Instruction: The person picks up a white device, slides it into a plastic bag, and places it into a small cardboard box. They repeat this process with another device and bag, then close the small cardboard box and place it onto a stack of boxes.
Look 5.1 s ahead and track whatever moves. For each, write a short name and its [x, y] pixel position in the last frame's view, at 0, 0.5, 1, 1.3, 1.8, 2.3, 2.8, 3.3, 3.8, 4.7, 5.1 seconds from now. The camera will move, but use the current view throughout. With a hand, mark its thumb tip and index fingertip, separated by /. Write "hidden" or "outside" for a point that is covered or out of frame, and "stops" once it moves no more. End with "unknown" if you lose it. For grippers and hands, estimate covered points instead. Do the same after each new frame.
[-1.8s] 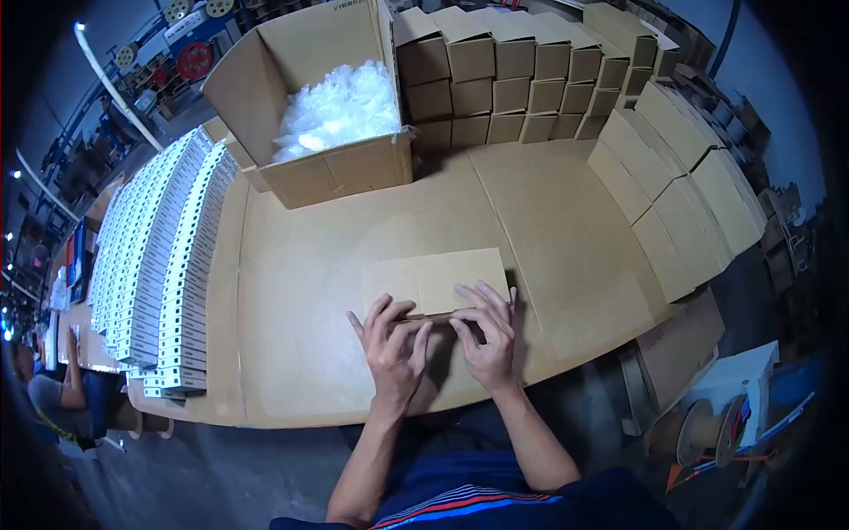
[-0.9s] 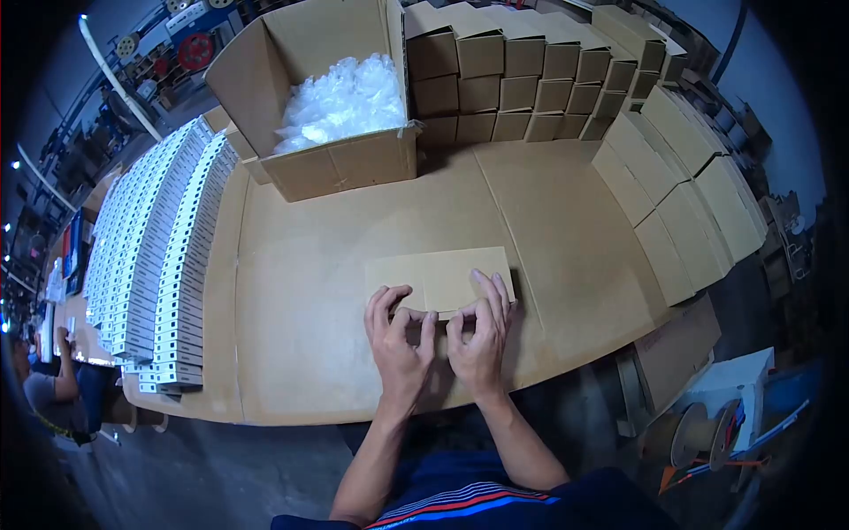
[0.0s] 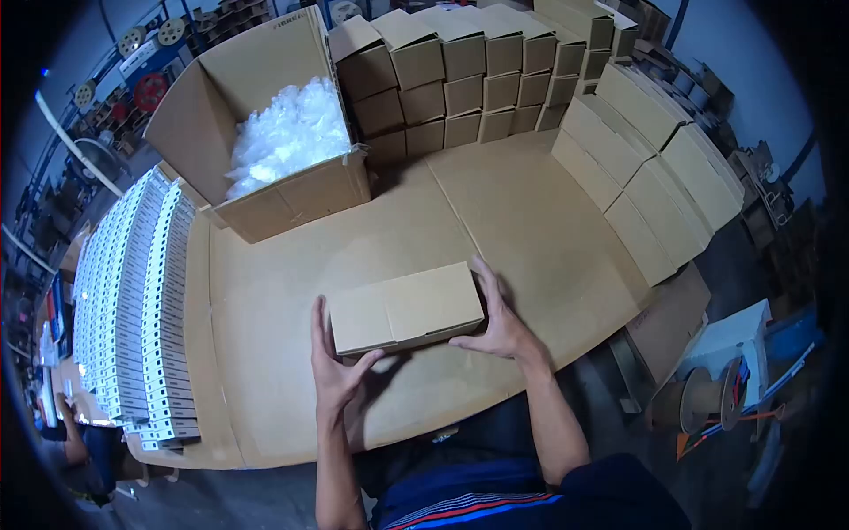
small cardboard box: [405, 310] [523, 212] [613, 112] [617, 110] [618, 113] stops
small cardboard box: [574, 19] [574, 19] [574, 19] [574, 19] [574, 19] [574, 19] [574, 14] outside [489, 206] [378, 349] [377, 347]
left hand: [381, 349]/[321, 298] [474, 225]/[463, 180] [584, 97]/[574, 71] [591, 100]/[582, 80] [589, 105]/[582, 89] [575, 44]/[575, 24] [559, 63]/[564, 41] outside [532, 145]/[525, 153] [356, 403]/[276, 334] [359, 398]/[286, 342]
right hand: [452, 346]/[480, 257] [566, 262]/[602, 220] [637, 142]/[665, 138] [646, 146]/[667, 143] [644, 150]/[665, 144] [609, 41]/[619, 27] [584, 25]/[606, 8] outside [559, 225]/[570, 136] [434, 302]/[435, 294] [433, 304]/[459, 270]

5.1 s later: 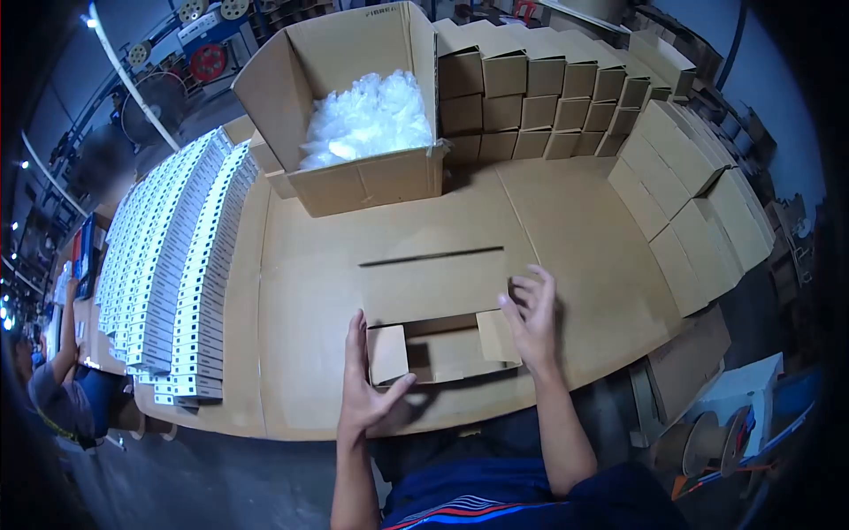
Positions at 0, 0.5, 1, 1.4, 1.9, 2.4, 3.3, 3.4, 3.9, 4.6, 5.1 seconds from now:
small cardboard box: [442, 331] [413, 289] [400, 206] [395, 200] stops
white square device: hidden hidden hidden [198, 387] [198, 387] [201, 401] [365, 197] [379, 153] [376, 88] [411, 94] [365, 73]
clear plastic bag: hidden hidden hidden hidden hidden hidden hidden hidden [347, 107] [316, 91] [335, 95]
left hand: [416, 378]/[351, 313] [359, 305]/[344, 277] [321, 217]/[333, 214] [303, 304]/[287, 281] [204, 414]/[181, 400] [206, 417]/[192, 403] [292, 214]/[287, 201] [302, 177]/[302, 163] [339, 97]/[337, 95] [295, 72]/[296, 84] [312, 82]/[307, 87]
right hand: [501, 297]/[526, 270] [481, 281]/[477, 247] [476, 176]/[464, 164] [442, 191]/[465, 156] [230, 388]/[202, 372] [220, 384]/[189, 376] [361, 200]/[346, 200] [372, 158]/[359, 157] [358, 112]/[362, 94] [385, 103]/[398, 102] [347, 72]/[352, 87]

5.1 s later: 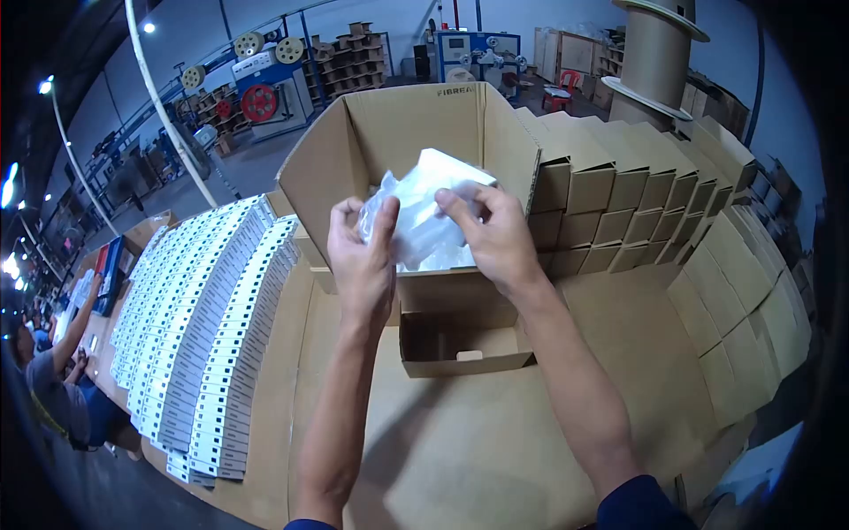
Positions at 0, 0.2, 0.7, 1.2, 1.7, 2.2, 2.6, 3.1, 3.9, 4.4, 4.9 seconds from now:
white square device: [448, 187] [493, 255] [528, 480] [526, 492] [537, 498] [542, 490] [582, 464] [526, 492] [501, 480] [478, 469] [484, 481]
clear plastic bag: [415, 223] [459, 326] [498, 501] [503, 524] [498, 505] [511, 495] [506, 513] [506, 519] [496, 515] [485, 504] [490, 492]
left hand: [386, 200]/[377, 201] [439, 340]/[448, 322] [459, 502]/[457, 496] [503, 522]/[495, 521] [456, 498]/[433, 484] [502, 523]/[489, 493] [505, 522]/[491, 506] [506, 524]/[497, 507] [472, 505]/[482, 490] [442, 491]/[461, 473] [449, 499]/[448, 459]
right hand: [435, 197]/[437, 213] [503, 278]/[495, 297] [517, 511]/[519, 502] [511, 525]/[523, 518] [525, 523]/[526, 515] [537, 506]/[528, 502] [597, 483]/[609, 453] [554, 511]/[579, 491] [523, 474]/[530, 464] [522, 484]/[520, 472] [529, 486]/[526, 477]

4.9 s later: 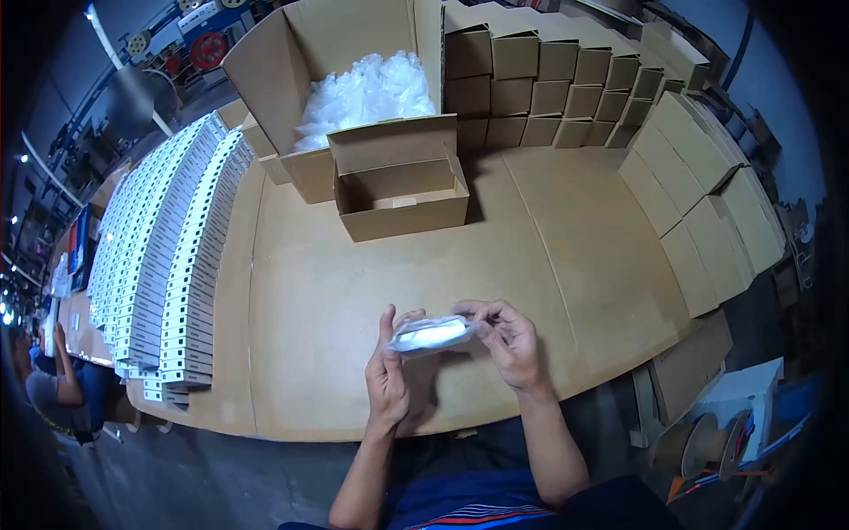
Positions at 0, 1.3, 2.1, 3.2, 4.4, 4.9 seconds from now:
white square device: [431, 334] [443, 342] [395, 177] [456, 173] [452, 179] [452, 179]
clear plastic bag: [432, 337] [440, 343] [395, 173] [454, 171] [452, 179] [452, 179]
white square device: hidden hidden [154, 393] [154, 393] [154, 393] [158, 418]
left hand: [388, 344]/[387, 305] [393, 326]/[401, 337] [370, 262]/[342, 214] [376, 247]/[349, 205] [185, 408]/[146, 420] [178, 412]/[144, 423]
right hand: [474, 328]/[470, 318] [453, 352]/[450, 329] [412, 190]/[431, 193] [454, 184]/[464, 179] [213, 403]/[181, 383] [195, 401]/[158, 390]

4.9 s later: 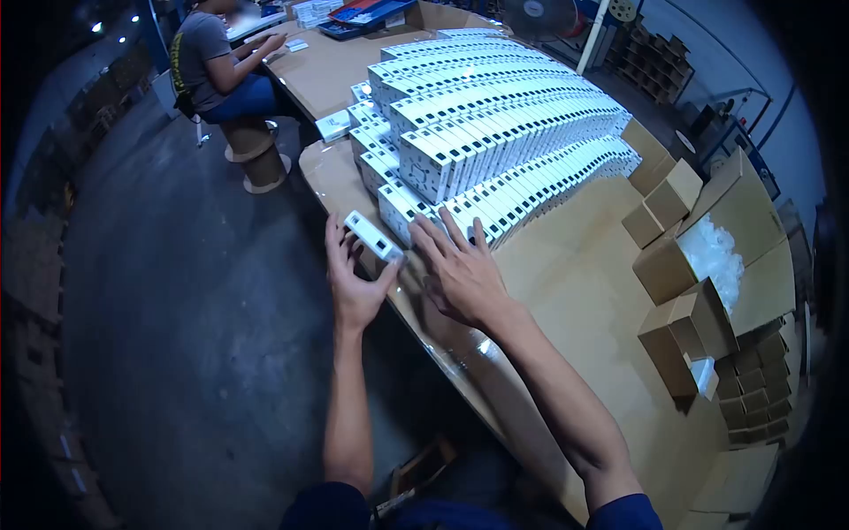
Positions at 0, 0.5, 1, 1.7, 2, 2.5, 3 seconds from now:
white square device: [373, 238] [592, 332] [762, 297] [738, 286] [762, 266] [758, 352] [666, 460]
clear plastic bag: hidden hidden hidden [722, 257] [741, 256] [741, 341] [640, 459]
left hand: [399, 261]/[337, 214] [581, 374]/[565, 357] [728, 268]/[726, 258] [734, 233]/[732, 226] [750, 231]/[746, 224] [744, 338]/[739, 330] [647, 456]/[641, 448]
right hand: [435, 280]/[417, 226] [596, 356]/[603, 318] [750, 307]/[750, 296] [727, 278]/[725, 283] [749, 261]/[755, 259] [747, 356]/[742, 356] [647, 470]/[641, 468]

